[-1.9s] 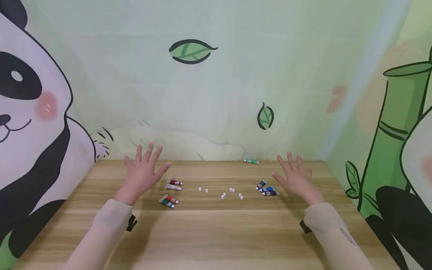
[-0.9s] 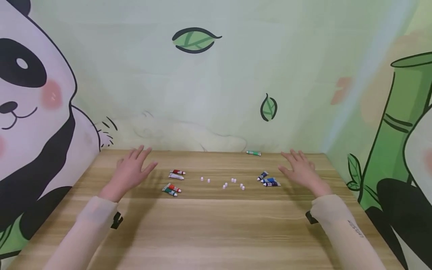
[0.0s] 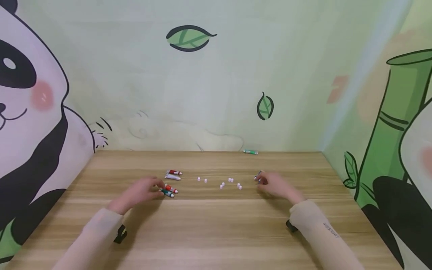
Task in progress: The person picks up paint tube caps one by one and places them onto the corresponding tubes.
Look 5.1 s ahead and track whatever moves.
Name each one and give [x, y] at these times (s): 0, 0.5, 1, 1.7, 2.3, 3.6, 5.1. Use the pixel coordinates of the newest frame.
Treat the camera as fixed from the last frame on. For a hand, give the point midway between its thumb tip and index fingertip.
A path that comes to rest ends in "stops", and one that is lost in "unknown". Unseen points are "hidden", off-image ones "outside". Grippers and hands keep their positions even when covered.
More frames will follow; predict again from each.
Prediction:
teal green paint tube: [167, 194] [167, 194] [169, 195] [169, 195] [170, 195] [166, 161] [195, 138]
small white tube cap: [240, 187] [240, 187] [240, 188] [241, 188] [244, 186] [254, 160] [238, 140]
left hand: [166, 186] [171, 189] [171, 191] [170, 191] [170, 193] [170, 161] [197, 140]
right hand: [251, 179] [240, 183] [237, 183] [236, 183] [240, 183] [249, 158] [235, 140]

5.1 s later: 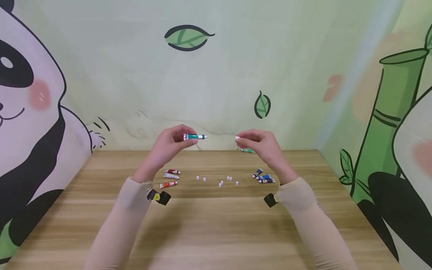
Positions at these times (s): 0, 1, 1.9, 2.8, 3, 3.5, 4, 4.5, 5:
teal green paint tube: [194, 137] [212, 146] [215, 150] [219, 153] [218, 152] [216, 152] [216, 155] [218, 155] [220, 157]
small white tube cap: [237, 138] [227, 146] [230, 150] [233, 152] [233, 151] [231, 152] [230, 155] stops
left hand: [196, 139] [212, 147] [216, 151] [219, 153] [219, 152] [216, 153] [217, 154] [219, 155] [220, 156]
right hand: [234, 138] [224, 147] [226, 150] [227, 151] [229, 148] [228, 153] stops

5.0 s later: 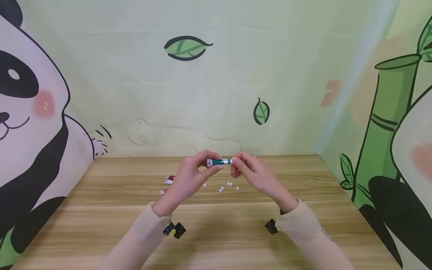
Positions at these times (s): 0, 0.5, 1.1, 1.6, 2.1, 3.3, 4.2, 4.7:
teal green paint tube: [219, 162] [215, 157] [214, 159] [215, 165] [214, 179] [214, 195] [216, 203] [215, 203]
small white tube cap: [232, 161] [230, 157] [228, 158] [227, 164] [227, 179] [225, 194] [225, 203] [224, 204]
left hand: [219, 162] [215, 156] [214, 158] [212, 164] [210, 177] [207, 192] [208, 200] [208, 199]
right hand: [228, 161] [226, 158] [223, 158] [223, 164] [222, 177] [221, 191] [222, 199] [221, 200]

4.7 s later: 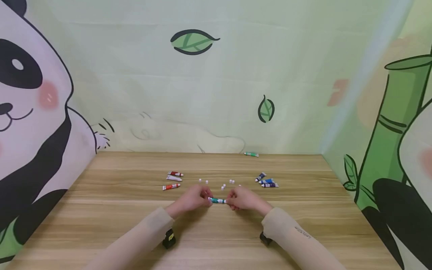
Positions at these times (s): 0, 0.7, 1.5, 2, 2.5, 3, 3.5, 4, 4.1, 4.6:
left hand: [210, 197] [209, 197] [209, 197] [198, 195] [175, 183] [172, 184] [172, 185] [169, 187] [169, 186] [169, 181]
right hand: [224, 197] [223, 196] [224, 197] [235, 196] [244, 192] [238, 183] [233, 183] [234, 183] [234, 183] [238, 184]

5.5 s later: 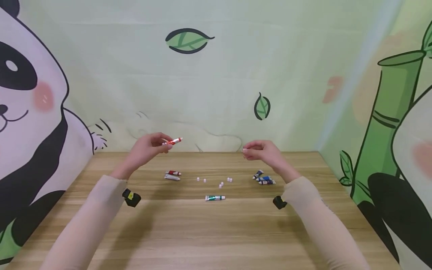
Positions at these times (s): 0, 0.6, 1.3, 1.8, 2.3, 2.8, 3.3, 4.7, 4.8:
orange paint tube: [172, 142] [180, 130] [201, 135] [210, 139] [216, 141] [218, 144] [220, 146] stops
small white tube cap: [244, 150] [238, 129] [233, 136] [230, 139] [231, 141] [232, 144] [234, 146] [235, 149] [234, 150]
left hand: [174, 144] [180, 133] [200, 138] [208, 140] [212, 141] [214, 146] [217, 147] stops
right hand: [239, 149] [233, 130] [230, 138] [228, 141] [229, 143] [229, 146] [230, 146] [232, 150] [231, 150]

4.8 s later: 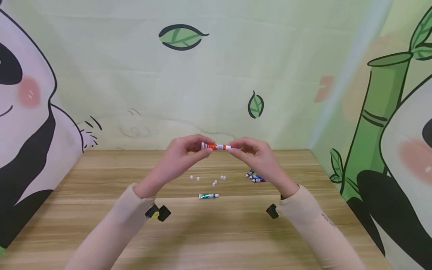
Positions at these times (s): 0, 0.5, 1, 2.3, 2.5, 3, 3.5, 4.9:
orange paint tube: [215, 146] [214, 145] [216, 147] [214, 159] [213, 166] [211, 180] [209, 193] [208, 202]
small white tube cap: [228, 148] [228, 146] [230, 147] [227, 160] [225, 166] [222, 180] [219, 193] [217, 202]
left hand: [211, 148] [211, 147] [213, 149] [209, 160] [208, 166] [205, 179] [203, 190] [201, 196]
right hand: [225, 148] [224, 148] [225, 148] [223, 160] [221, 166] [219, 179] [218, 190] [216, 196]

